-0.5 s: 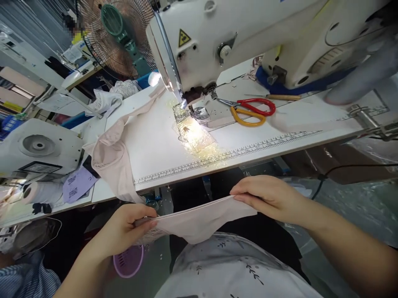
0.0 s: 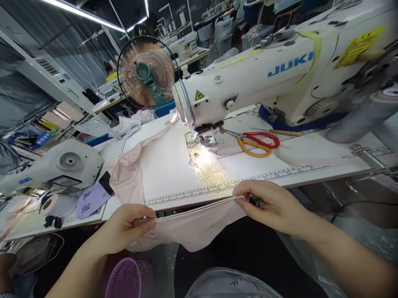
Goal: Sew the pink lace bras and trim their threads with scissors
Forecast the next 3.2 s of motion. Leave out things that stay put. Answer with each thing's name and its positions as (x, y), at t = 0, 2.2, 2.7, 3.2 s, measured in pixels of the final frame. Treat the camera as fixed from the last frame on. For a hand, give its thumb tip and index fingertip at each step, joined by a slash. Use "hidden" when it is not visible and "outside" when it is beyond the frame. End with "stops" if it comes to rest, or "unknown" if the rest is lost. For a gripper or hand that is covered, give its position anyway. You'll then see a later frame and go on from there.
scissors with red and yellow handles: (251, 141) (244, 142) (255, 233) (255, 241)
pink lace bra: (187, 228) (223, 233) (221, 241) (221, 242)
left hand: (153, 222)/(155, 226) (224, 221)/(218, 224) (223, 223)/(219, 229) (224, 224)/(219, 229)
right hand: (240, 196)/(238, 201) (246, 143)/(268, 138) (270, 254)/(267, 233) (265, 267)/(271, 249)

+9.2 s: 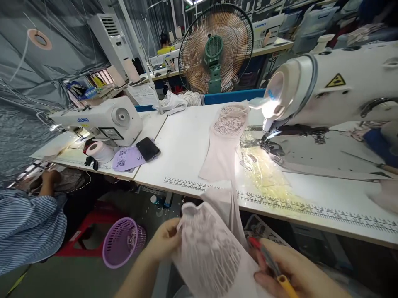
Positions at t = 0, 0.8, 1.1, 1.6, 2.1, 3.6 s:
scissors with red and yellow handles: (272, 267) (256, 256) (250, 234) (242, 226) (234, 219) (258, 273)
pink lace bra: (211, 252) (226, 284) (199, 252) (227, 257) (217, 245) (218, 244)
left hand: (185, 235)/(188, 233) (179, 259)/(175, 270) (187, 242)/(184, 247) (236, 235)/(230, 232) (239, 230)/(235, 223) (221, 221)/(213, 229)
right hand: (255, 265)/(264, 273) (263, 261)/(266, 261) (251, 238)/(258, 235) (244, 232)/(254, 231) (243, 226)/(250, 225) (249, 288)/(262, 293)

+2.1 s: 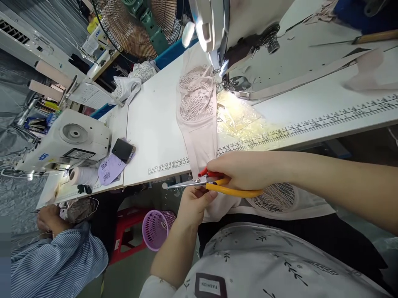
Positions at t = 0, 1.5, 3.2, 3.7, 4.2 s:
scissors with red and yellow handles: (213, 184) (252, 216) hidden hidden (308, 205)
pink lace bra: (218, 207) (214, 205) (249, 213) (244, 213) (242, 210)
left hand: (219, 192)/(217, 186) (204, 190)/(204, 198) (227, 207)/(231, 207) (223, 217)/(221, 218) (234, 218)/(232, 218)
right hand: (223, 185)/(227, 183) (247, 234)/(261, 230) unknown

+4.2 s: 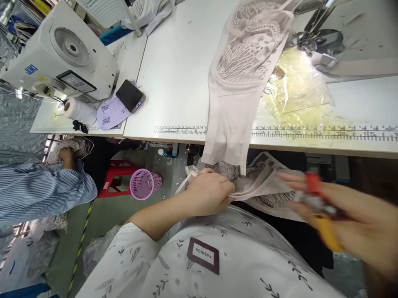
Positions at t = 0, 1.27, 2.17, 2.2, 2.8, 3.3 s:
scissors with red and yellow handles: (320, 209) hidden (337, 195) (336, 193) (320, 222) (318, 221)
pink lace bra: (239, 192) (229, 205) (268, 213) (268, 213) (259, 205) (260, 205)
left hand: (229, 197)/(226, 196) (224, 188)/(230, 168) (286, 198)/(275, 200) (285, 198)/(274, 200) (280, 188)/(260, 190) (280, 190)/(263, 189)

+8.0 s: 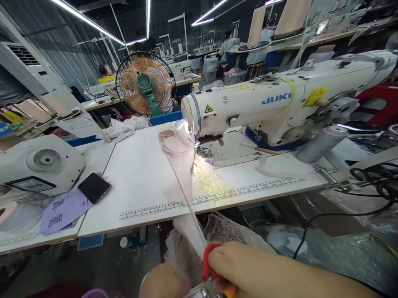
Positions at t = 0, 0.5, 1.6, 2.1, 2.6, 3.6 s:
scissors with red and yellow handles: (213, 277) (220, 233) (205, 229) (204, 233) (248, 279) (246, 270)
pink lace bra: (187, 248) (185, 278) (203, 273) (204, 276) (196, 277) (218, 274)
left hand: (191, 290)/(186, 295) (170, 272)/(168, 276) (205, 241)/(195, 245) (209, 244)/(205, 237) (198, 242)/(194, 253) (220, 267)/(217, 276)
right hand: (238, 294)/(229, 289) (221, 236)/(224, 236) (209, 234)/(214, 231) (209, 237)/(214, 234) (239, 295)/(251, 292) (226, 272)/(243, 276)

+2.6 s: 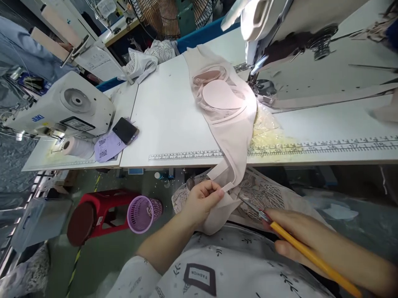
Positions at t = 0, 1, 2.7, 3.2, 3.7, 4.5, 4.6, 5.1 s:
scissors with red and yellow handles: (281, 230) (282, 224) hidden hidden hidden (251, 213) (251, 216) (264, 225)
pink lace bra: (219, 215) (245, 218) (251, 217) (255, 218) (235, 222) (216, 216) stops
left hand: (227, 190)/(219, 196) (251, 216)/(243, 219) (222, 214)/(220, 214) (224, 214)/(222, 215) (231, 214)/(227, 215) (195, 219)/(193, 223) (195, 214)/(191, 222) (198, 202)/(197, 192)
right hand: (266, 240)/(279, 239) (254, 220)/(275, 226) unknown

